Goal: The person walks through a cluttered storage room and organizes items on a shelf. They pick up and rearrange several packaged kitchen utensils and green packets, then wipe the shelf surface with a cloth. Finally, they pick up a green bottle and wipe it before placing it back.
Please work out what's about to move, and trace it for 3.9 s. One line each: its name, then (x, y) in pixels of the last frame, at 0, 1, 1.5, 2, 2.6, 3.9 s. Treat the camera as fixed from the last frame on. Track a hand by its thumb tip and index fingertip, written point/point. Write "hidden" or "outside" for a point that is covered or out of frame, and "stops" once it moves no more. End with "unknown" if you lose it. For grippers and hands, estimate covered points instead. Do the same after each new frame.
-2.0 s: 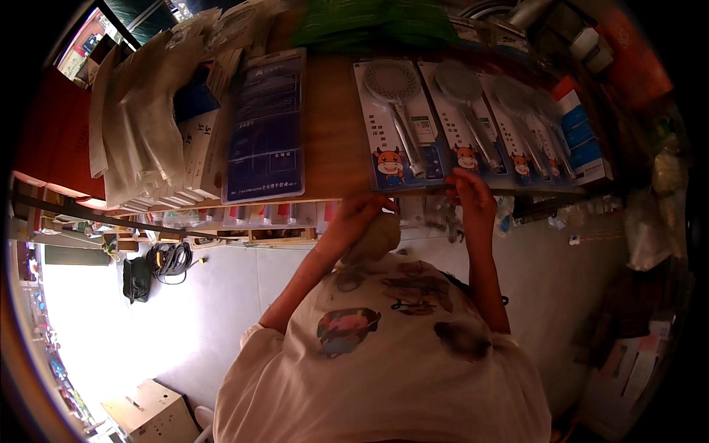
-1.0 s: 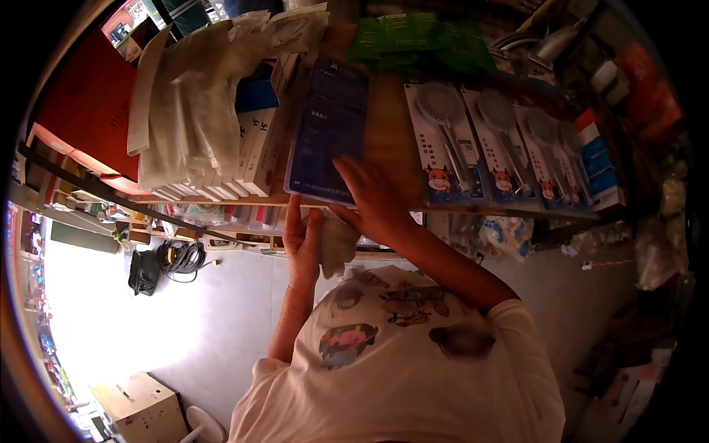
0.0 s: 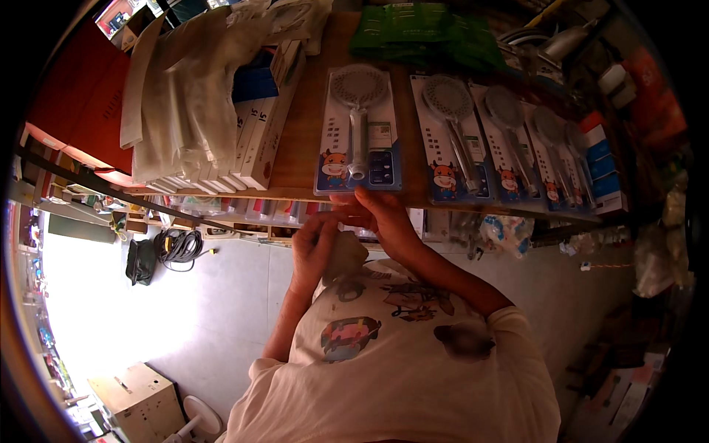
packaged shower head with cartoon cow: (452, 136) (448, 136) (430, 133) stops
packaged shower head with cartoon cow: (508, 144) (508, 144) (508, 144) (510, 142) (494, 138) (493, 138)
beige wiping cloth: (347, 254) (353, 236) stops
left hand: (333, 221)/(342, 217) (350, 206)/(332, 174) (347, 205)/(328, 175) (339, 205)/(325, 176) stops
right hand: (363, 187)/(344, 192) (448, 185)/(475, 153) (425, 183)/(455, 151) (507, 171)/(531, 152) (495, 173)/(512, 154) (586, 193)/(596, 185)

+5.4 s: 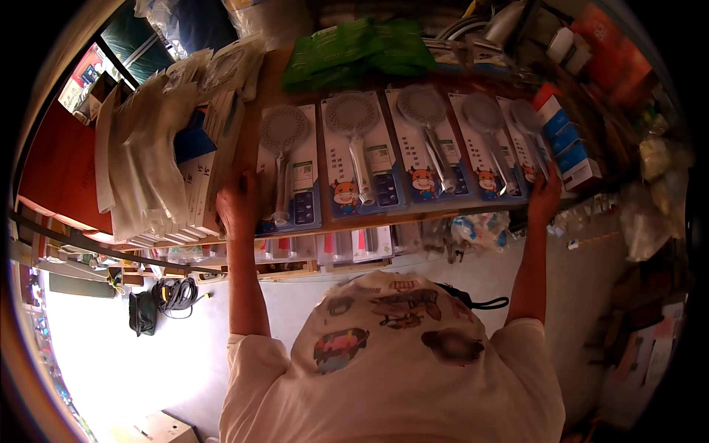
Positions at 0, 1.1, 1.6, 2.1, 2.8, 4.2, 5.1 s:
beige wiping cloth: (222, 219) (225, 219) (262, 200) (278, 196) (270, 201) (282, 201) (286, 199)
green and white plastic packet: (335, 50) (335, 50) (335, 50) (335, 50) (335, 50) (338, 47) (218, 63)
left hand: (249, 171)/(246, 168) (259, 170)/(257, 170) (256, 147)/(253, 152) (264, 134)/(265, 128) (257, 135)/(258, 128) (265, 137)/(267, 131) (269, 139)/(269, 130)
right hand: (544, 174)/(551, 162) (546, 171)/(554, 160) (500, 164)/(502, 154) (503, 164)/(505, 154) (503, 152)/(508, 141) (364, 49)/(369, 54) (249, 72)/(243, 64)

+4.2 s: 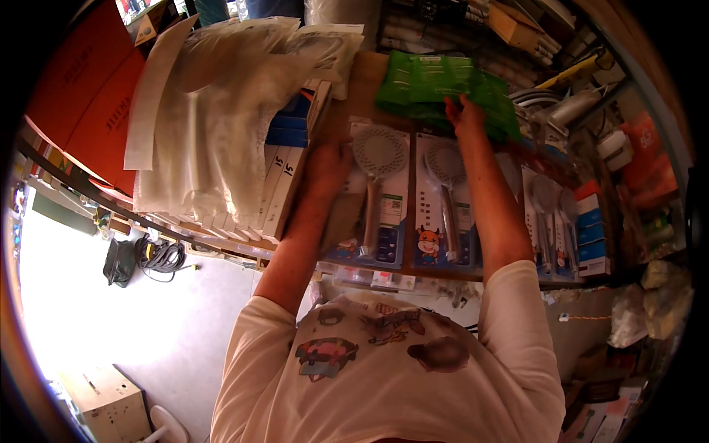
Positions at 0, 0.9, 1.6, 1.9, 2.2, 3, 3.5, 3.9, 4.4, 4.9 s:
green and white plastic packet: (440, 81) (320, 44) (322, 48) (322, 48) (322, 48) (322, 48) (322, 48) hidden hidden hidden
green and white plastic packet: hidden (419, 83) (419, 83) (419, 84) (415, 84) (419, 82) (441, 43) (323, 41) (314, 47) (323, 46)
right hand: (461, 93)/(460, 97) (347, 68)/(342, 56) (439, 104)/(452, 108) (439, 108)/(451, 116) (449, 100)/(449, 107) (451, 94)/(452, 98) (449, 46)/(448, 46) (344, 61)/(328, 46) (358, 63)/(369, 47) (418, 104)/(432, 112)

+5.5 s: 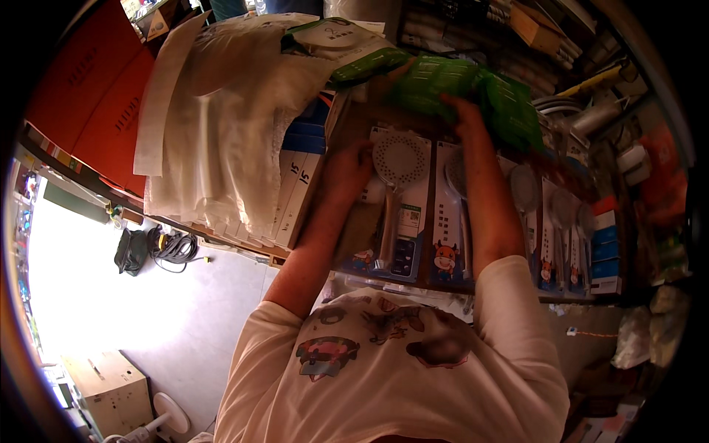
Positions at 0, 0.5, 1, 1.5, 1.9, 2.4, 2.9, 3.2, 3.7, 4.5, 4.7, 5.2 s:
green and white plastic packet: (435, 86) (426, 34) (341, 38) (350, 45) stops
green and white plastic packet: (511, 110) (511, 110) (511, 110) (496, 107) (505, 108) (506, 109) (471, 79) (443, 88) (429, 93) (428, 97) (437, 94) (435, 101)
right hand: (444, 89)/(446, 93) (433, 40)/(445, 29) (340, 55)/(343, 36) (505, 73)/(516, 76) (525, 118)/(537, 134) (531, 117)/(537, 122) (468, 70)/(471, 63) (412, 88)/(415, 87) (437, 102)/(451, 102) (419, 100)/(440, 113) (435, 93)/(446, 99) (511, 112)/(521, 121)

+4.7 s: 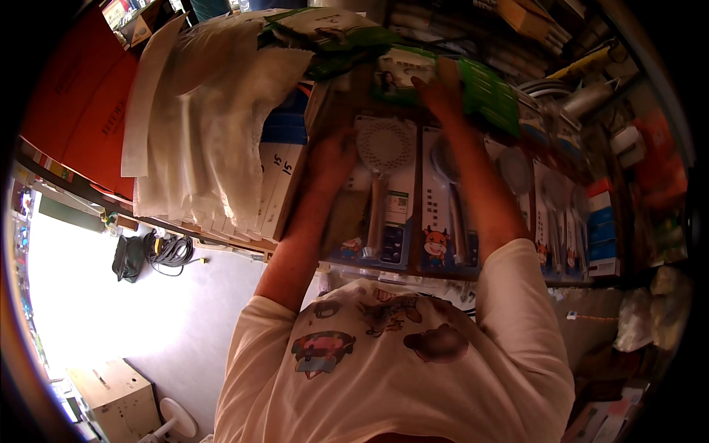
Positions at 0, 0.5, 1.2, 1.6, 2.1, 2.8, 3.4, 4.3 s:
green and white plastic packet: (490, 95) (482, 89) (482, 94) (481, 91) (462, 69) (418, 73) stops
right hand: (415, 79)/(427, 85) (494, 94)/(506, 103) (493, 115)/(518, 119) (498, 112)/(507, 121) (474, 62)/(482, 59) (432, 65)/(443, 59) (439, 83)/(450, 90) (440, 77)/(442, 82)

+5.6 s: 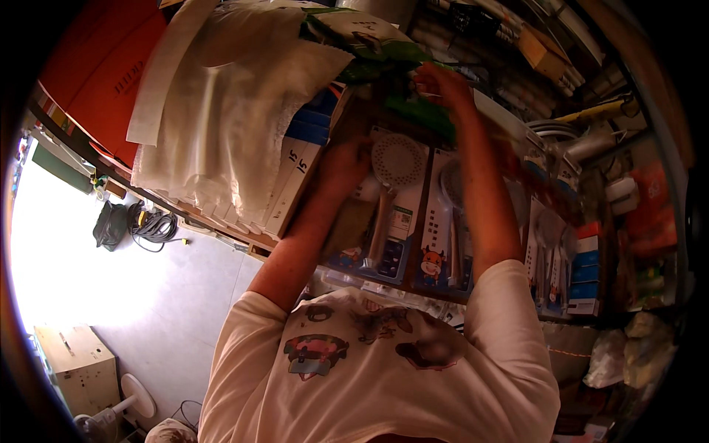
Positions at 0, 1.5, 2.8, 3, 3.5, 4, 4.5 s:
green and white plastic packet: (366, 41) (450, 52) (488, 122) stops
right hand: (425, 63)/(422, 71) (475, 70)/(470, 71) (464, 102)/(451, 99) (424, 77)/(415, 79) (376, 65)/(377, 69) (388, 63)/(388, 67) (378, 61)/(380, 63)

